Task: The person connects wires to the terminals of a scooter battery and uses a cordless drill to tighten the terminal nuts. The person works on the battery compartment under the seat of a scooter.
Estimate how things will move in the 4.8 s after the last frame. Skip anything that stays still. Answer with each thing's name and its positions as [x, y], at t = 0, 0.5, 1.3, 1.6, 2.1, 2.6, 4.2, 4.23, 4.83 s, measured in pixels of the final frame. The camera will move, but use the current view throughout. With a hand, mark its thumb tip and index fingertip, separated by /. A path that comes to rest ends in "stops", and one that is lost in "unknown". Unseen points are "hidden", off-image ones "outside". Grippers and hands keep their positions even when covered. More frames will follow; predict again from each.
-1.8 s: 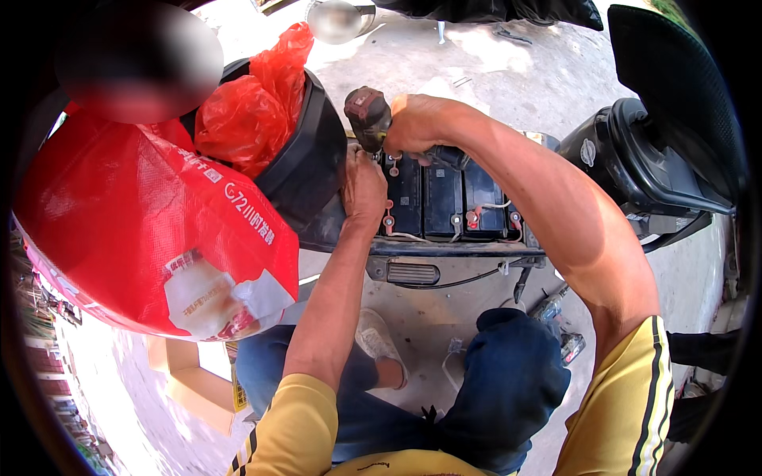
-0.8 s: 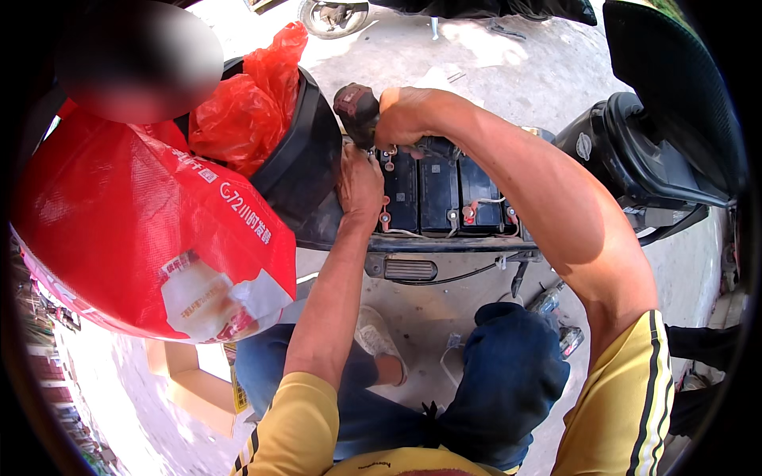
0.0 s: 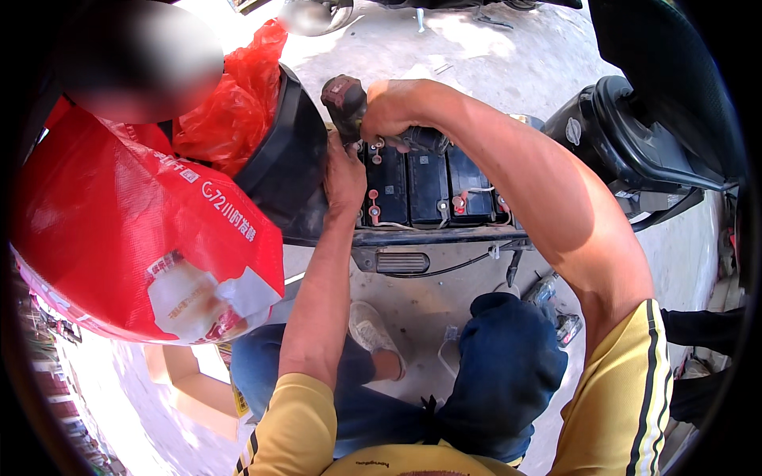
left hand: [352, 143]/[343, 133] [353, 143]/[343, 134] [361, 149]/[340, 137] [366, 147]/[336, 135] [366, 136]/[334, 132] [386, 160]/[367, 148] [408, 155]/[376, 139] stops

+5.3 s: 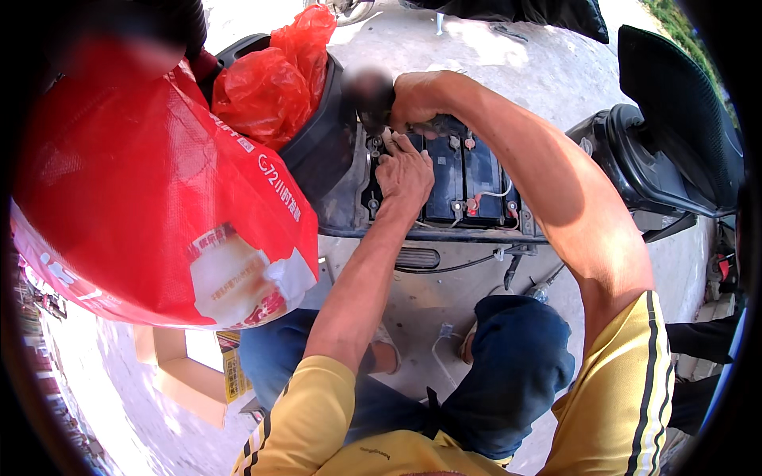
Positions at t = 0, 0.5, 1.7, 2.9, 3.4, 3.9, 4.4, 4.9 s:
cordless drill: [373, 98] [373, 99] [580, 346] hidden hidden hidden hidden hidden
left hand: [424, 154]/[395, 134] [423, 153]/[393, 133] [389, 157]/[386, 148] [441, 301]/[447, 297] [408, 224]/[411, 217] [385, 184]/[386, 177] [376, 154]/[376, 146] [378, 142]/[375, 137]
right hand: [405, 129]/[409, 128] [408, 129]/[418, 129] [560, 370]/[569, 361] [529, 378]/[530, 376] [563, 220]/[557, 212] [405, 143]/[398, 126] [396, 144]/[390, 130] [393, 145]/[389, 128]

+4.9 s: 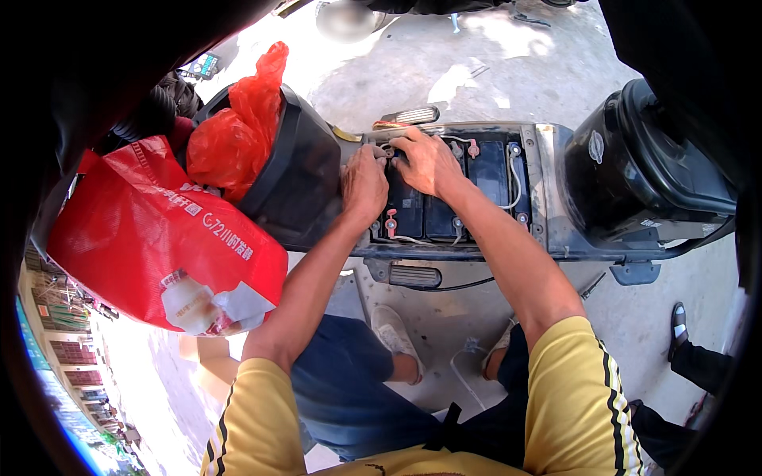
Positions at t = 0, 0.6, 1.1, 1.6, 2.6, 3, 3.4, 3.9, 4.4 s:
right hand: [398, 159]/[393, 142] [399, 150]/[396, 140] [399, 159]/[394, 145] [396, 158]/[392, 146] [397, 158]/[390, 147] [405, 154]/[399, 144] [408, 156]/[399, 147] [409, 155]/[408, 153] [412, 149]/[410, 147]

